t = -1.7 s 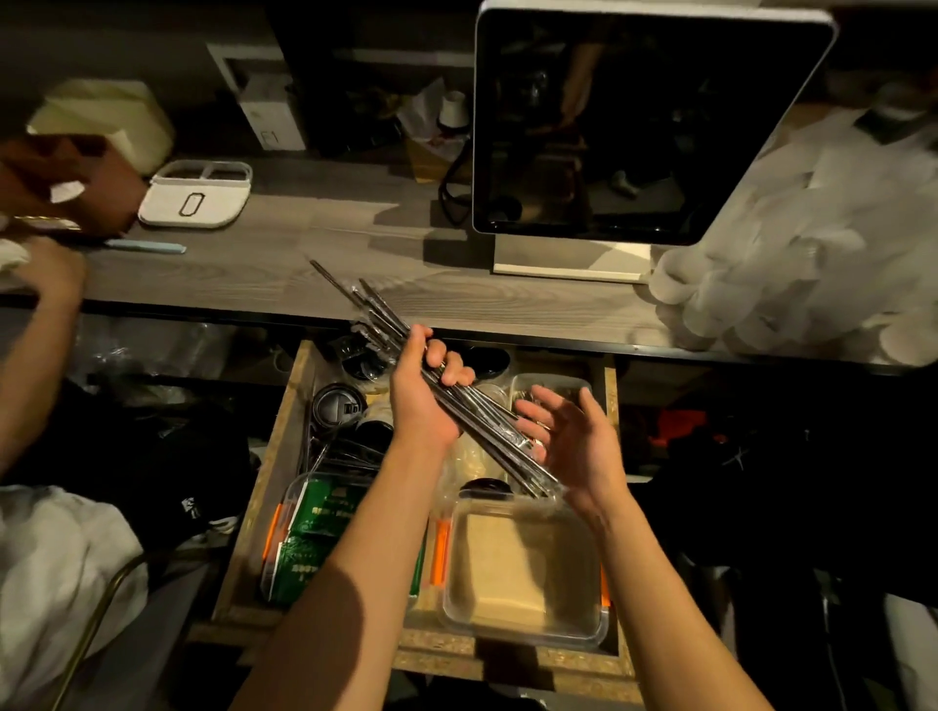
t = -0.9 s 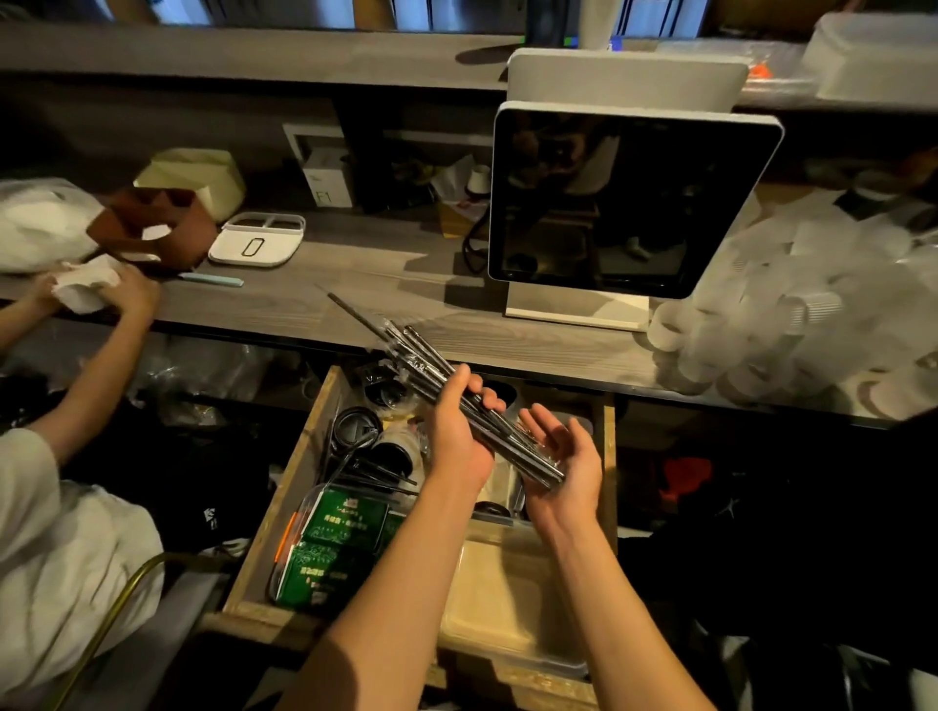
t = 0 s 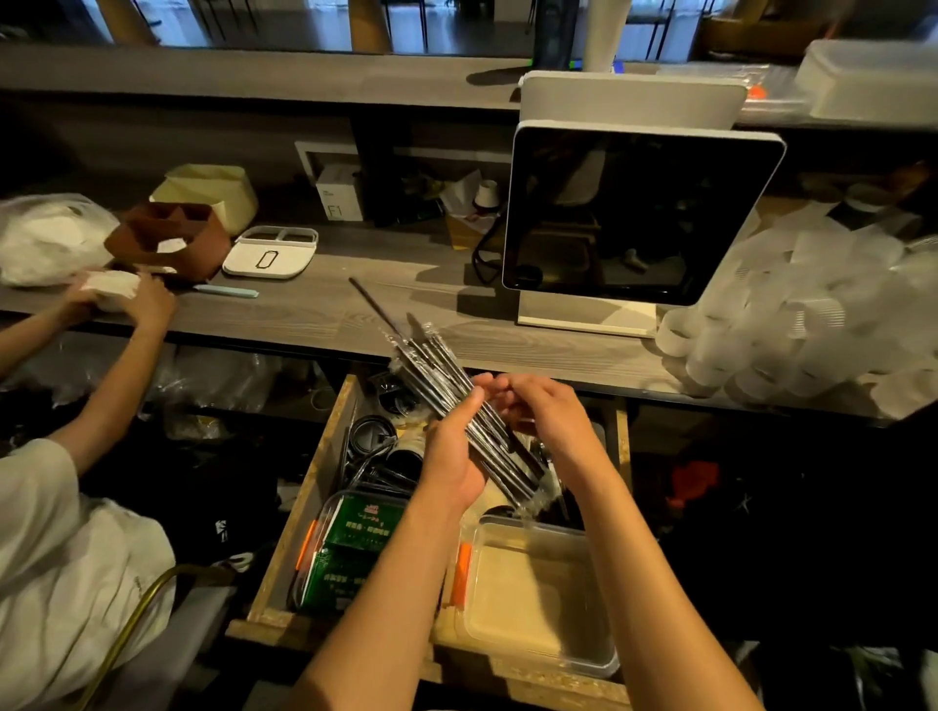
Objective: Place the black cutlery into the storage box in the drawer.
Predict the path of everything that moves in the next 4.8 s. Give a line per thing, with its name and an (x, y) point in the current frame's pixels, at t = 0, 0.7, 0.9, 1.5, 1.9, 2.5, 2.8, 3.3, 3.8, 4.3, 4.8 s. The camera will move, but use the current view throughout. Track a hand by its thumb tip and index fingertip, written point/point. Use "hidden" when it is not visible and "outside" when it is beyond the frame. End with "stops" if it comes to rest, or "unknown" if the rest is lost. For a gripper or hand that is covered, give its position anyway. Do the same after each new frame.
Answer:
large bundle of wrapped black straws: (466, 418) (390, 400) (376, 399) (391, 403) (422, 413) (433, 389) (420, 397) (427, 428) (404, 442) (412, 451) (449, 455)
left hand: (486, 390)/(498, 380) (422, 377)/(431, 366) (408, 379)/(416, 366) (423, 389)/(427, 381) (439, 393)/(439, 399) (449, 361)/(447, 376) (457, 383)/(450, 396) (454, 449)/(444, 446) (448, 468)/(437, 469) (459, 472)/(449, 459) (488, 449)/(482, 455)
right hand: (513, 377)/(490, 384) (434, 411)/(426, 432) (428, 420)/(436, 415) (439, 433)/(439, 441) (558, 464)/(556, 462) (552, 429)/(509, 429) (526, 405)/(487, 405) (487, 257)/(525, 232) (449, 308)/(431, 316) (435, 345)/(418, 357) (540, 418)/(517, 415)

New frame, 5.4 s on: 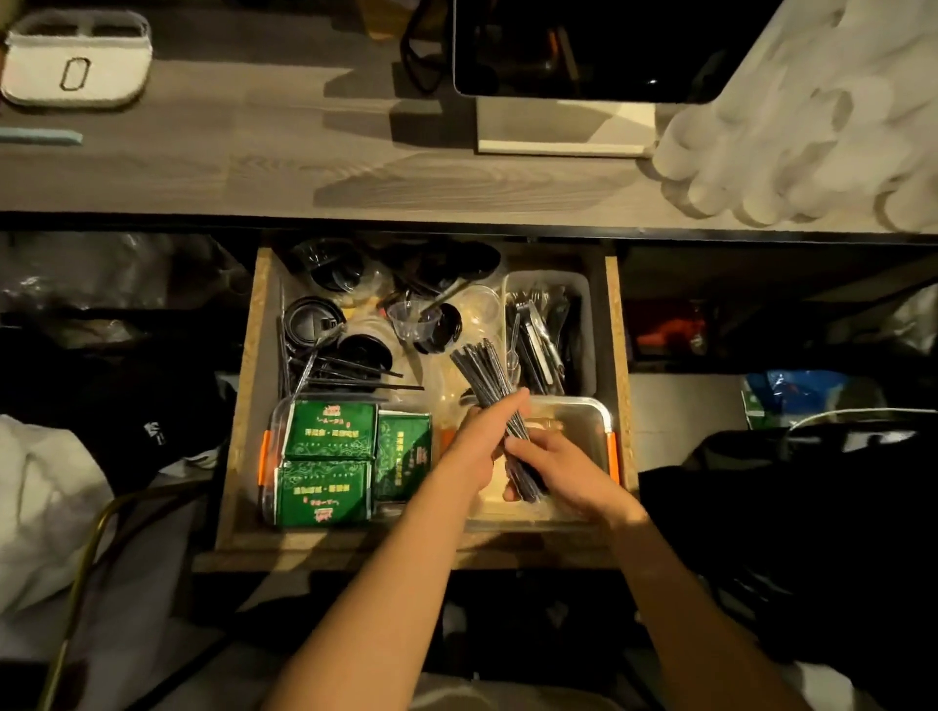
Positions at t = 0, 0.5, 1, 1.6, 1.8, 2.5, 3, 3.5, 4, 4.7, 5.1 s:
large bundle of wrapped black straws: (501, 418) (523, 454) (516, 448) (507, 452) stops
small bundle of wrapped black straws: (349, 372) (349, 372) (349, 372) (349, 372) (349, 372) (346, 371) (347, 365) (383, 320) (343, 306) (336, 340) (335, 320)
left hand: (532, 387)/(533, 406) (518, 421)/(519, 428) (502, 411)/(503, 438) (435, 364)/(447, 365) (362, 347)/(370, 340) (270, 328)/(288, 364) (290, 326)/(315, 351) (308, 351)/(304, 328) (288, 273)/(284, 264) (296, 278)/(311, 280) (281, 260)/(298, 258)
right hand: (504, 440)/(496, 454) (531, 485)/(533, 480) (530, 451)/(532, 442) (472, 362)/(454, 362) (406, 352)/(398, 352) (333, 360)/(351, 363) (341, 377)/(359, 375) (362, 331)/(364, 347) (319, 303)/(306, 310) (328, 344)/(326, 373) (433, 312)/(393, 334)

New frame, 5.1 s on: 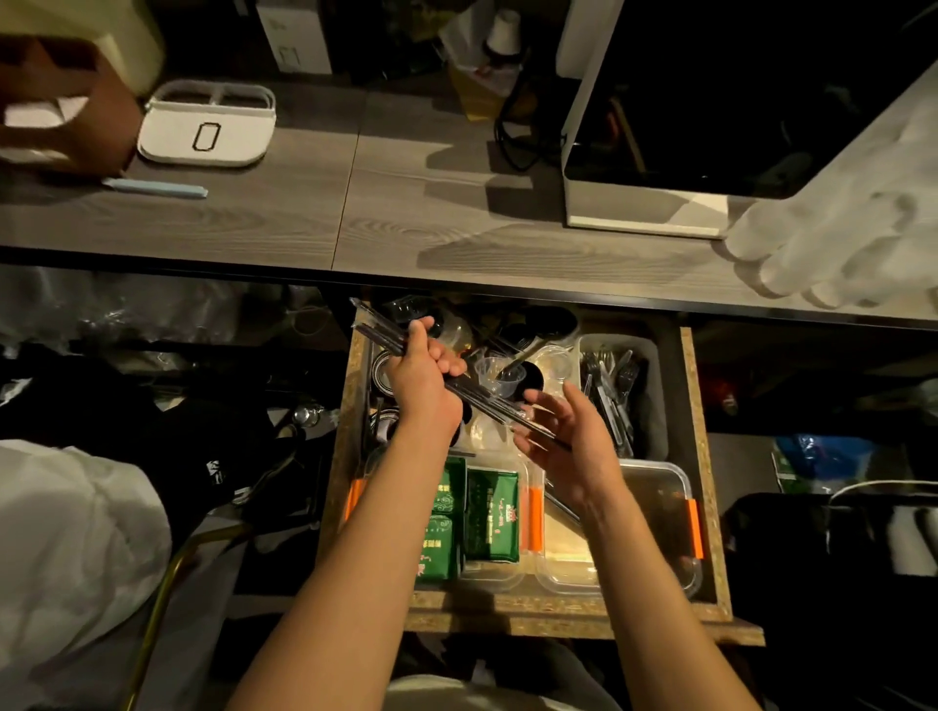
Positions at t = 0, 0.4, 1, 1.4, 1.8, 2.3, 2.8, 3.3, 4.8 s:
small bundle of wrapped black straws: (460, 383) (480, 375) (543, 434) (611, 492) (606, 507) (622, 514) hidden hidden hidden
bunch of black and silver cutlery: hidden hidden hidden hidden hidden hidden hidden (479, 355) (424, 380)
left hand: (418, 325)/(436, 325) (479, 346)/(502, 353) (503, 375)/(518, 397) (595, 450)/(596, 458) (582, 477)/(576, 489) (543, 401)/(556, 409) (463, 335)/(465, 348) (477, 357)/(479, 356) (433, 358)/(442, 365)
right hand: (561, 382)/(518, 400) (562, 373)/(521, 383) (579, 438)/(577, 478) (632, 497)/(623, 524) (628, 513)/(622, 527) (602, 421)/(593, 411) (518, 349)/(529, 334) (492, 351)/(491, 353) (483, 337)/(500, 325)

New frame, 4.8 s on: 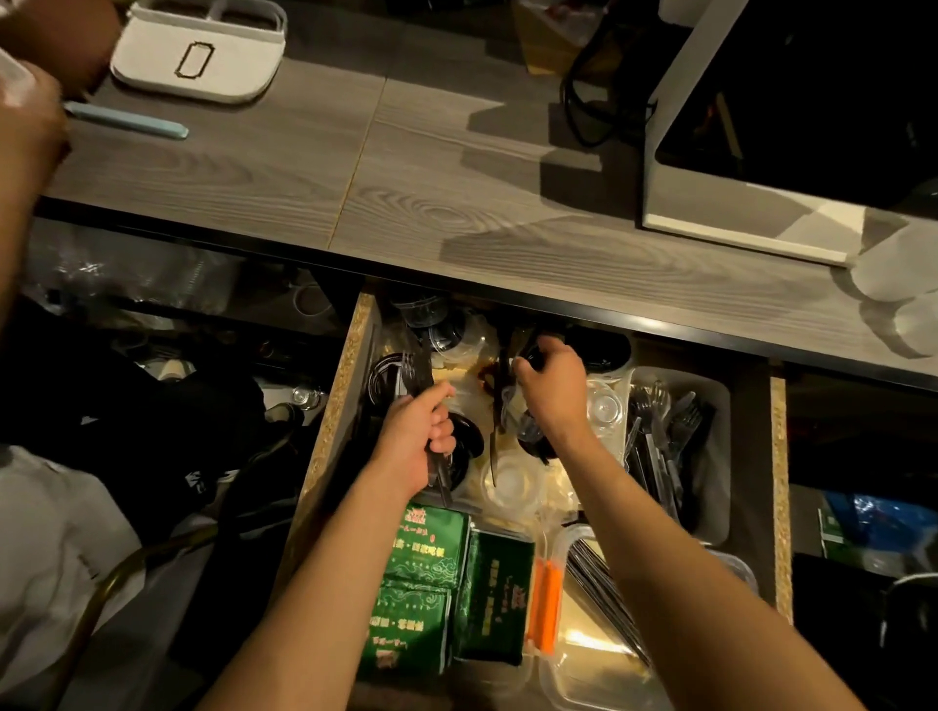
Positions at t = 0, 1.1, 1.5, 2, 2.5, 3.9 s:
bunch of black and silver cutlery: (429, 410) (428, 429) (461, 419) (463, 424) (444, 449) (430, 409)
single wrapped black straw: hidden hidden (521, 442) (528, 453) (535, 466) (495, 420)
left hand: (445, 382)/(454, 394) (441, 396)/(458, 400) (480, 388)/(482, 387) (460, 385)/(488, 383) (476, 406)/(482, 421) (444, 381)/(456, 384)
right hand: (513, 360)/(535, 345) (504, 379)/(499, 389) (519, 367)/(514, 396) (488, 416)/(486, 457) (523, 344)/(523, 387) (533, 379)/(515, 386)

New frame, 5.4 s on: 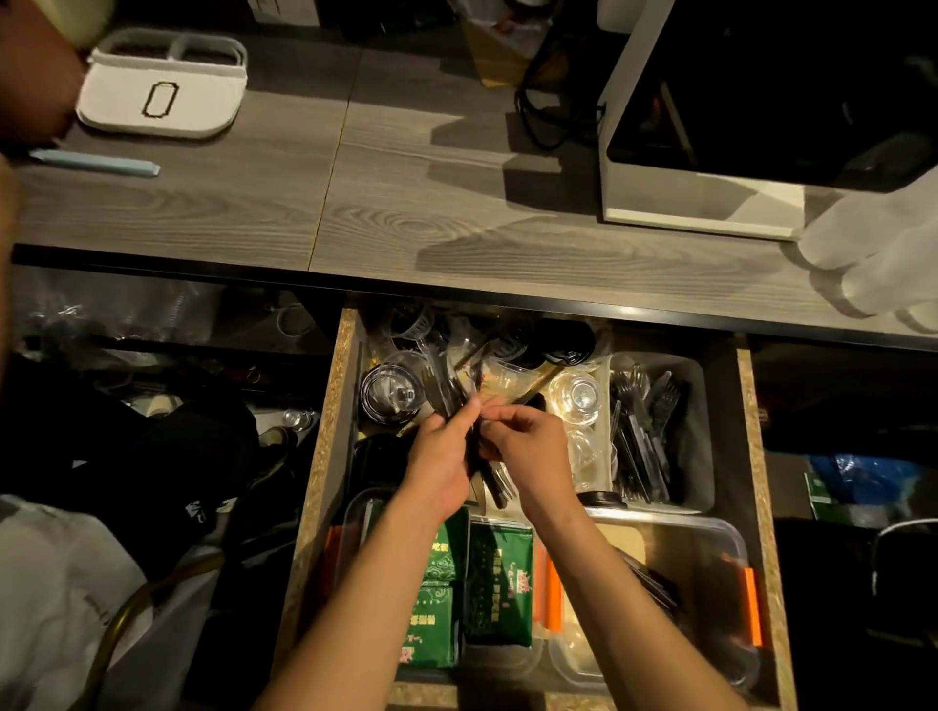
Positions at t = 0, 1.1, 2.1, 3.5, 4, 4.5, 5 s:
bunch of black and silver cutlery: (466, 425) (621, 452) (513, 439) (635, 448) (646, 432) stops
single wrapped black straw: (487, 447) (732, 496) (677, 578) hidden hidden hidden hidden
left hand: (479, 399)/(485, 399) (638, 409)/(673, 435) (548, 407)/(554, 421) (663, 415)/(653, 418) (518, 375)/(519, 382) (553, 361)/(546, 377) (528, 388)/(541, 390)
right hand: (486, 424)/(475, 414) (721, 483)/(717, 472) (707, 604)/(694, 595) (684, 446)/(675, 464) (571, 405)/(571, 393) (582, 383)/(566, 394) (585, 372)/(570, 389)

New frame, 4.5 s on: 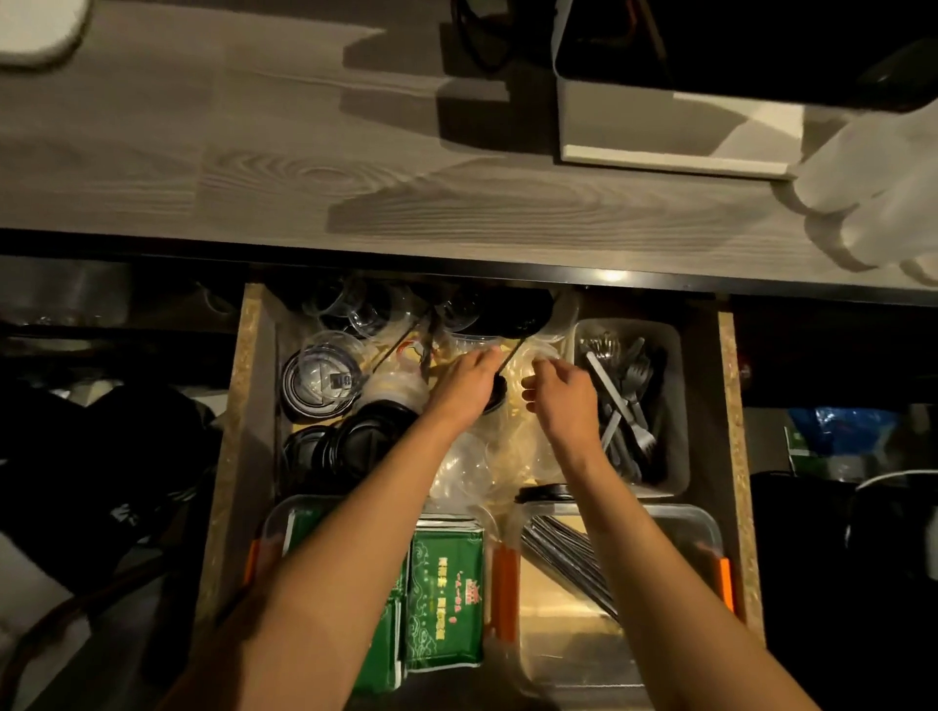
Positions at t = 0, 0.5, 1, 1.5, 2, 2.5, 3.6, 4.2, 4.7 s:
dark plastic knife: (509, 356) (504, 343) (341, 368) (298, 382) (279, 399) (154, 407) (241, 366) (497, 433) (521, 465)
dark plastic fork: (399, 344) (399, 344) (399, 344) (403, 357) (315, 432) (195, 470) (246, 424) (499, 508) (555, 541)
single wrapped black straw: hidden hidden hidden hidden hidden hidden (324, 407) (580, 520) (633, 613)
left hand: (504, 337)/(502, 352) (476, 371)/(490, 373) (340, 404)/(364, 410) (300, 414)/(320, 407) (287, 424)/(306, 402) (168, 428)/(199, 424) (256, 403)/(291, 411) (515, 461)/(540, 470) (545, 488)/(573, 501)
right hand: (540, 361)/(522, 374) (541, 348)/(524, 370) (404, 352)/(399, 372) (407, 332)/(396, 347) (312, 423)/(288, 409) (284, 388)/(274, 376) (341, 327)/(324, 330) (580, 503)/(549, 501) (637, 540)/(607, 549)

